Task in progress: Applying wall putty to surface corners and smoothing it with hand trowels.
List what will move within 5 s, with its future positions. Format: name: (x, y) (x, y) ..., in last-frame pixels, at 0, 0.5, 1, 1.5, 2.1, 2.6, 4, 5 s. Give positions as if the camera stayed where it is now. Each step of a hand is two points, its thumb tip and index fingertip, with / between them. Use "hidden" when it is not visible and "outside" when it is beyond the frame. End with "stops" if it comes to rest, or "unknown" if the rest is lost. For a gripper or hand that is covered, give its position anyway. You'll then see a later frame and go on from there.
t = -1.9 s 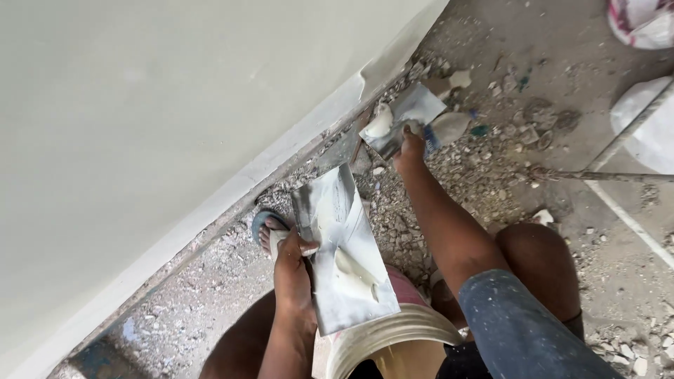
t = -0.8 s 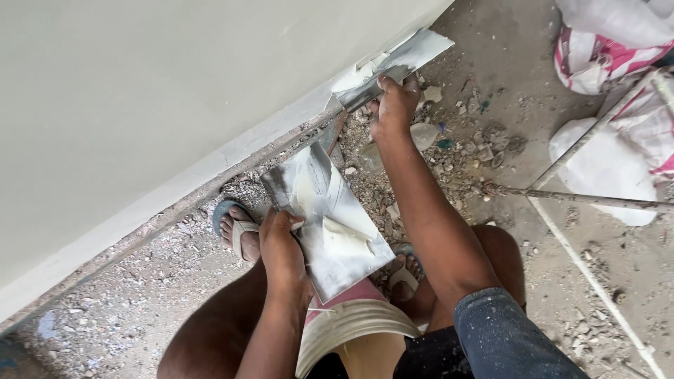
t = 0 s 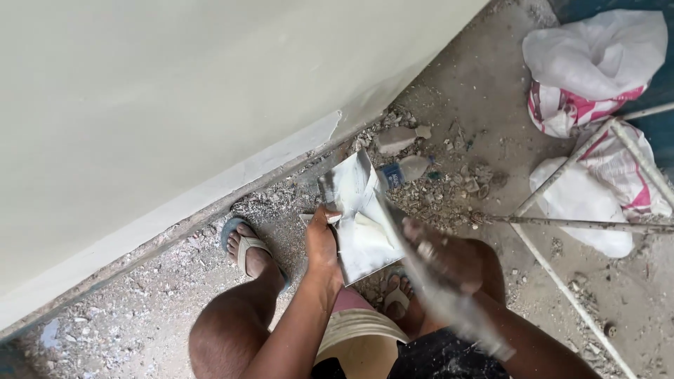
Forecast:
rectangular steel putty blade: (360, 216) (349, 204) (382, 206) (325, 230) (327, 218) (322, 213) (355, 190) (320, 211)
rectangular steel putty blade: (437, 282) (473, 173) (428, 175) (371, 146) (344, 136) (367, 99) (438, 197) (347, 142)
left hand: (333, 211)/(348, 207) (327, 217)/(328, 190) (339, 219)/(378, 198) (300, 217)/(311, 209) (296, 208)/(300, 195) (294, 203)/(301, 195) (352, 218)/(355, 221) (289, 198)/(302, 188)
right hand: (431, 258)/(441, 243) (469, 192)/(465, 189) (441, 178)/(432, 175) (372, 153)/(380, 151) (343, 140)/(354, 138) (357, 108)/(373, 96) (458, 197)/(453, 201) (350, 147)/(358, 146)

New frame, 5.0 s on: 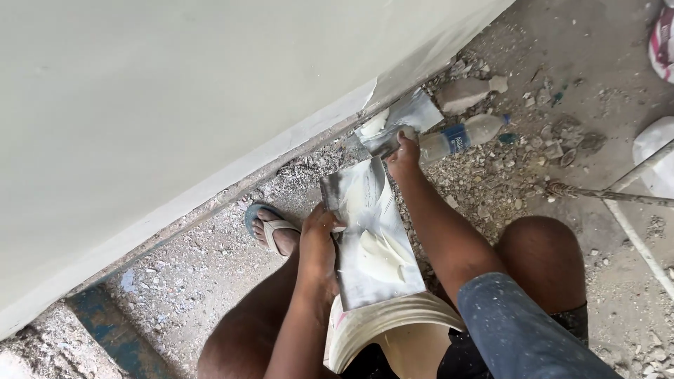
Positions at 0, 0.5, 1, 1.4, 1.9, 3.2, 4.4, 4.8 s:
rectangular steel putty blade: (371, 234) (370, 224) (348, 228) (348, 226) (399, 269) (343, 253) (293, 254) (343, 244)
rectangular steel putty blade: (398, 123) (383, 111) (403, 84) (434, 84) (476, 320) (395, 137) (367, 108) (502, 204)
left hand: (334, 216)/(349, 202) (328, 215)/(342, 207) (311, 221)/(316, 210) (308, 224)/(313, 210) (376, 269)/(391, 242) (303, 239)/(315, 234) (257, 259)/(259, 254) (298, 247)/(304, 239)
right hand: (402, 131)/(411, 128) (382, 119)/(395, 116) (392, 96)/(406, 86) (429, 116)/(441, 105) (459, 310)/(464, 294) (399, 146)/(408, 142) (355, 118)/(367, 105) (468, 250)/(479, 243)

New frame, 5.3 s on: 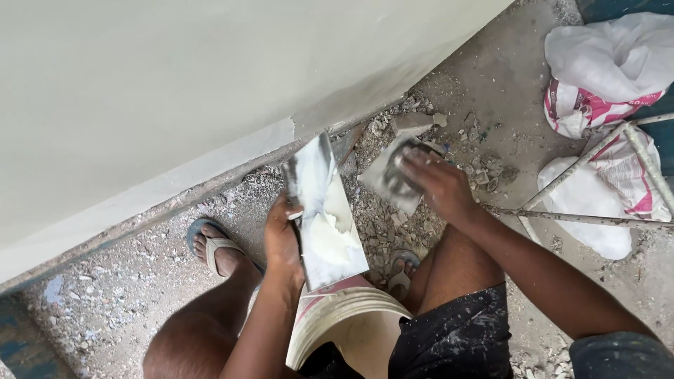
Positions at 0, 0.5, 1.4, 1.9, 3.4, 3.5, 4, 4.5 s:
rectangular steel putty blade: (326, 214) (327, 208) (333, 196) (362, 211) (337, 264) (297, 252) (223, 220) (209, 207)
rectangular steel putty blade: (400, 174) (362, 125) (431, 84) (416, 223) (355, 195) (370, 177) (319, 147) (294, 131)
left hand: (294, 205)/(306, 181) (292, 198)/(303, 177) (283, 192)/(302, 191) (355, 250)/(313, 217) (321, 290)/(333, 255) (282, 269)/(306, 242) (193, 228)/(193, 213) (184, 222)/(179, 195)
right hand: (415, 171)/(405, 159) (361, 127)/(360, 126) (442, 104)/(441, 99) (428, 233)/(420, 235) (374, 206)/(357, 200) (384, 185)/(367, 177) (323, 153)/(322, 148) (296, 134)/(298, 133)

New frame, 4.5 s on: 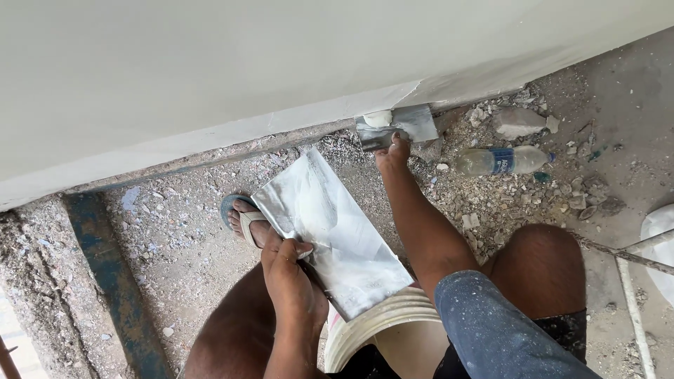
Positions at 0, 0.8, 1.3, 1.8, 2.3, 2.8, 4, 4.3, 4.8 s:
rectangular steel putty blade: (331, 234) (343, 244) (369, 260) (398, 291) (426, 308) (224, 250) (244, 249) (269, 250) (352, 276)
rectangular steel putty blade: (396, 127) (459, 108) (553, 177) (469, 255) (479, 231) (393, 152) (398, 114) (425, 143) (429, 270)
left hand: (302, 246)/(300, 209) (314, 252)/(316, 233) (328, 260)/(322, 229) (358, 284)/(372, 271) (374, 321)/(425, 306) (195, 270)/(192, 245) (211, 261)/(211, 237) (229, 259)/(237, 240) (299, 266)/(313, 260)
right hand: (398, 132)/(398, 130) (440, 117)/(465, 105) (517, 216)/(524, 212) (484, 249)/(482, 238) (497, 245)/(488, 241) (396, 163)/(398, 157) (380, 119)/(386, 114) (418, 181)/(425, 167) (429, 273)/(437, 255)

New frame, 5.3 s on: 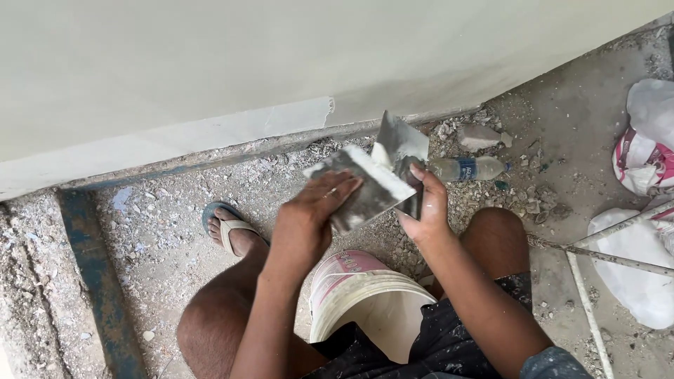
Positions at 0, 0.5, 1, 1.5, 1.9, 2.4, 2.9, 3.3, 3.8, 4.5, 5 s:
rectangular steel putty blade: (361, 189) (233, 161) (238, 151) (251, 165) (267, 178) (331, 211) (222, 179) (222, 174) (220, 177) (196, 172) (195, 174)
rectangular steel putty blade: (401, 158) (359, 141) (336, 122) (355, 97) (386, 118) (401, 200) (385, 121) (383, 106) (411, 75) (342, 128) (345, 112)
left hand: (328, 203)/(356, 185) (226, 182)/(235, 182) (231, 171)/(237, 167) (235, 174)/(240, 183) (240, 177)/(246, 183) (298, 197)/(305, 189) (186, 197)/(192, 185) (179, 191)/(190, 178) (181, 193)/(190, 185) (154, 196)/(161, 178) (157, 201)/(164, 192)
right hand: (413, 169)/(405, 165) (360, 148)/(356, 148) (329, 125)/(334, 122) (339, 99)/(346, 95) (380, 146)/(388, 133) (396, 204)/(400, 185) (386, 124)/(385, 126) (385, 103)/(384, 104) (420, 74)/(417, 72) (343, 130)/(341, 131) (350, 110)/(348, 111)

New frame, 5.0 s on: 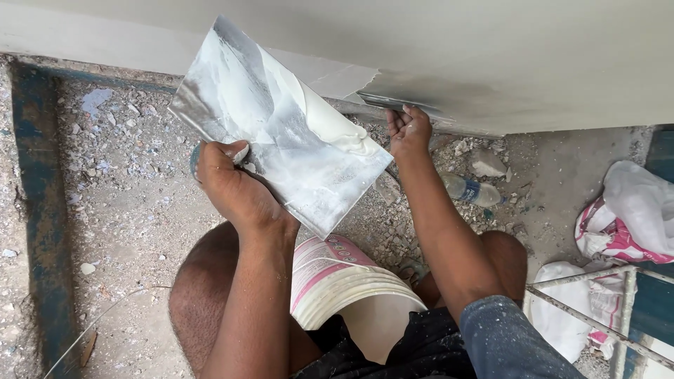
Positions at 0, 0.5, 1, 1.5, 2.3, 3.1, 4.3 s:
rectangular steel putty blade: (278, 128) (317, 132) (404, 183) (490, 217) (221, 89) (226, 88) (386, 155)
rectangular steel putty blade: (402, 105) (489, 99) (466, 218) (499, 153) (352, 120) (383, 100) (547, 185)
left hand: (228, 147)/(236, 138) (271, 145)/(282, 138) (367, 172)/(377, 163) (430, 225)/(487, 209) (244, 134)/(247, 138) (247, 129)/(250, 146) (353, 169)/(354, 155)
right hand: (409, 106)/(405, 105) (502, 102)/(495, 100) (461, 214)/(469, 201) (508, 185)/(493, 175) (355, 127)/(351, 125) (377, 100)/(379, 96) (522, 207)/(510, 201)

